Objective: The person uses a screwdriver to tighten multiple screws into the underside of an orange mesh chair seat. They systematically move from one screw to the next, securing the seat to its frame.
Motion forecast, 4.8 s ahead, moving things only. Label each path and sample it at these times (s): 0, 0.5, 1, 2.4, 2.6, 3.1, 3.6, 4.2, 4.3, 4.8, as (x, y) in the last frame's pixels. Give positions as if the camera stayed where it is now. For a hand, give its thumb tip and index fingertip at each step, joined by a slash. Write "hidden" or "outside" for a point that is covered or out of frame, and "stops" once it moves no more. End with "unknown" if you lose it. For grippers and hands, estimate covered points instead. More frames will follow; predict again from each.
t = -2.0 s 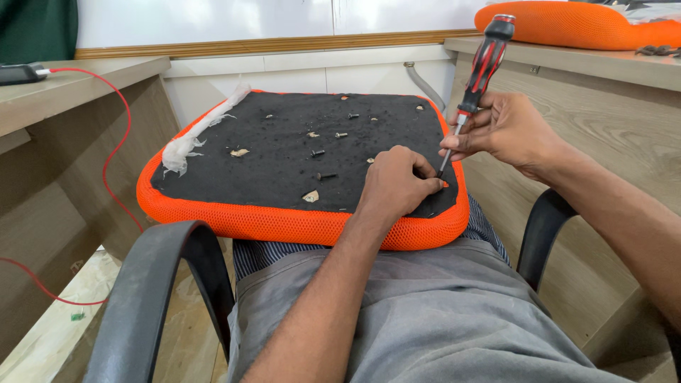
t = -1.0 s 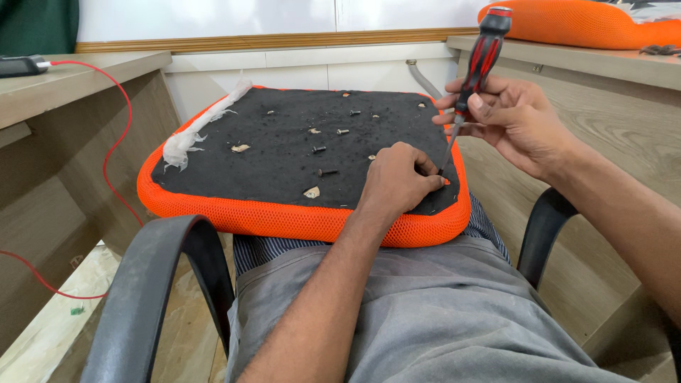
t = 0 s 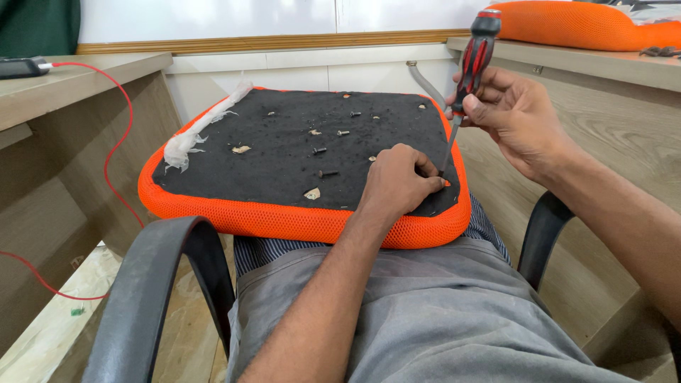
right hand: (465, 100)/(457, 80) (474, 92)/(456, 81) (468, 102)/(459, 88) (472, 103)/(452, 95) (462, 106)/(458, 94) (463, 104)/(457, 93) (465, 103)/(460, 93) (466, 103)/(456, 91) (476, 97)/(454, 88) (473, 102)/(462, 95)

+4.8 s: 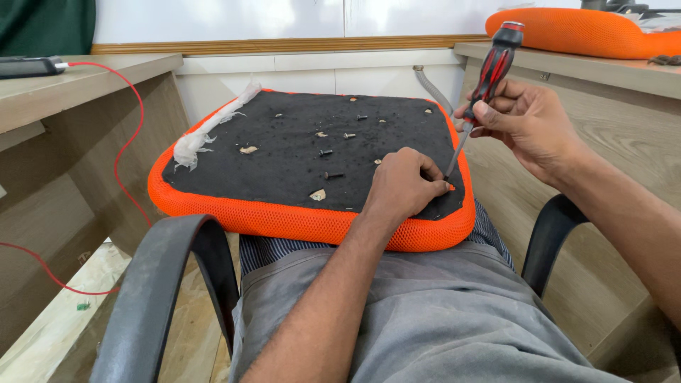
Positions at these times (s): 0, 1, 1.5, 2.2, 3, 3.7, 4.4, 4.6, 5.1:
left hand: (446, 188)/(440, 183) (446, 187)/(441, 181) (447, 186)/(440, 179) (445, 185)/(441, 180) (444, 186)/(439, 182) (460, 177)/(447, 166) (453, 163)/(455, 162) (464, 158)/(450, 158) (455, 160)/(456, 152)
right hand: (478, 105)/(468, 98) (466, 118)/(459, 103) (482, 96)/(471, 89) (484, 91)/(482, 92) (481, 100)/(457, 94) (471, 96)/(442, 108) (481, 92)/(462, 78) (473, 99)/(463, 90) (479, 98)/(460, 87)

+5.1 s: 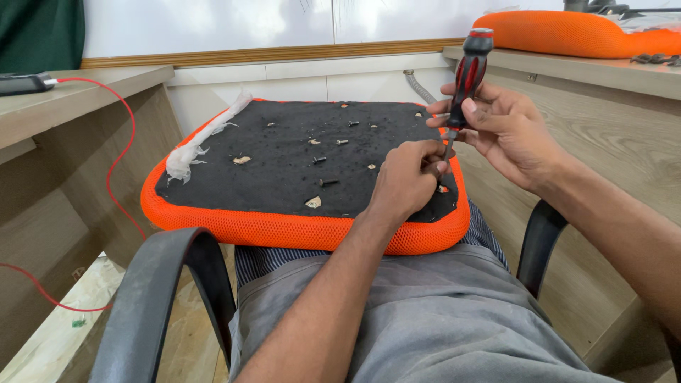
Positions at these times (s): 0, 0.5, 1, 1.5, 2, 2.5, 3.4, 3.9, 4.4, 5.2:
red and black screwdriver: (460, 104) (458, 105) (460, 106) (460, 108) (457, 107) (454, 107) (490, 87) (464, 133) (424, 167) (447, 123)
orange mesh chair seat with black underside: (313, 163) (313, 163) (313, 163) (313, 163) (313, 163) (313, 163) (313, 163) (313, 163) (311, 162) (332, 151)
left hand: (447, 165)/(447, 156) (443, 166)/(446, 159) (453, 167)/(442, 166) (446, 168)/(449, 166) (443, 168)/(447, 166) (440, 168)/(445, 168) (430, 160)/(425, 156) (342, 187)/(326, 166) (330, 166)/(317, 162) (332, 147)/(330, 155)
right hand: (467, 103)/(448, 92) (467, 101)/(447, 95) (458, 109)/(443, 100) (465, 112)/(441, 99) (454, 116)/(443, 102) (447, 120)/(444, 105) (483, 89)/(481, 81) (435, 147)/(434, 137) (405, 175)/(409, 159) (438, 133)/(452, 122)

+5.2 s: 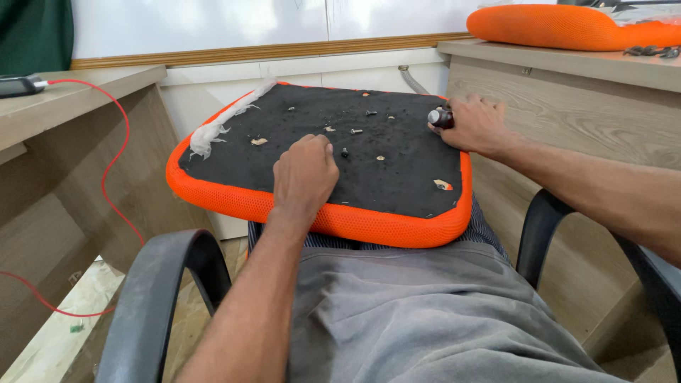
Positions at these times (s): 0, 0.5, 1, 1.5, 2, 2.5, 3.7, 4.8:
red and black screwdriver: (444, 118) (476, 110) (491, 107) (521, 130) (489, 108) (508, 132) (469, 130) (465, 130)
orange mesh chair seat with black underside: (328, 150) (330, 144) (339, 148) (349, 168) (351, 166) (344, 166) (336, 169) (336, 169)
left hand: (328, 146)/(326, 154) (303, 141)/(310, 147) (287, 143)/(296, 146) (243, 151)/(241, 150) (252, 162)/(247, 166) (228, 141)/(224, 137) (481, 171)/(470, 155) (476, 171)/(472, 160)
right hand: (435, 129)/(449, 117) (453, 109)/(458, 109) (466, 97)/(474, 103) (493, 126)/(507, 131) (465, 113)/(489, 118) (480, 137)/(491, 145) (463, 146)/(469, 137) (462, 151)/(467, 138)

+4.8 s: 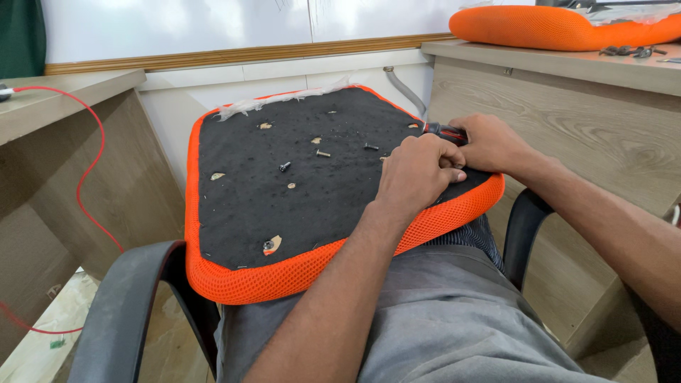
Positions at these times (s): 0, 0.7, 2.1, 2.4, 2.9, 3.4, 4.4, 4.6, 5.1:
red and black screwdriver: (452, 134) (477, 77) (475, 71) (463, 71) (464, 75) (474, 68) (477, 70) (478, 70) (476, 76)
left hand: (464, 175)/(459, 164) (460, 181)/(448, 166) (461, 180)/(449, 168) (465, 177)/(449, 166) (470, 153)/(457, 158) (462, 156)/(456, 154) (467, 171)/(453, 166) (464, 171)/(453, 163) (467, 165)/(452, 161)
right hand: (450, 154)/(454, 142) (474, 46)/(463, 52) (464, 48)/(461, 50) (453, 51)/(443, 54) (472, 50)/(446, 49) (469, 48)/(462, 42) (479, 59)/(472, 45) (468, 65)/(479, 45) (480, 53)/(469, 34)

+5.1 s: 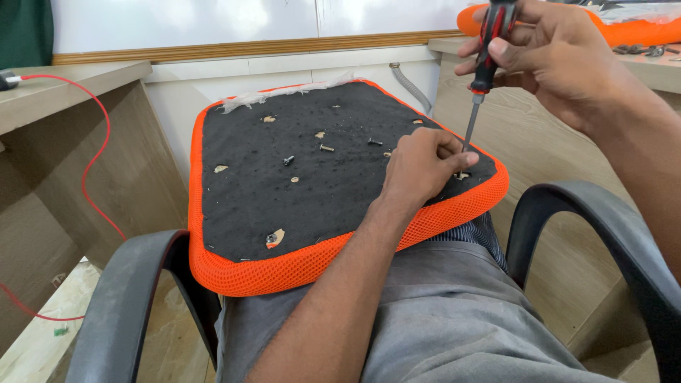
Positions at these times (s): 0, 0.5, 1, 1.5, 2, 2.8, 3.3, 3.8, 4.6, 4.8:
left hand: (475, 160)/(459, 157) (471, 152)/(460, 151) (474, 140)/(466, 138) (478, 143)/(466, 142) (478, 139)/(475, 136) (479, 137)/(470, 137) (469, 137)/(476, 137) (478, 141)/(470, 136) (478, 143)/(469, 141) (472, 141)/(471, 142)
right hand: (491, 45)/(480, 26) (490, 61)/(478, 31) (488, 54)/(469, 32) (481, 74)/(479, 37) (489, 65)/(477, 48) (481, 80)/(478, 39) (482, 66)/(476, 40) (478, 74)/(482, 43) (484, 48)/(491, 24) (505, 45)/outside

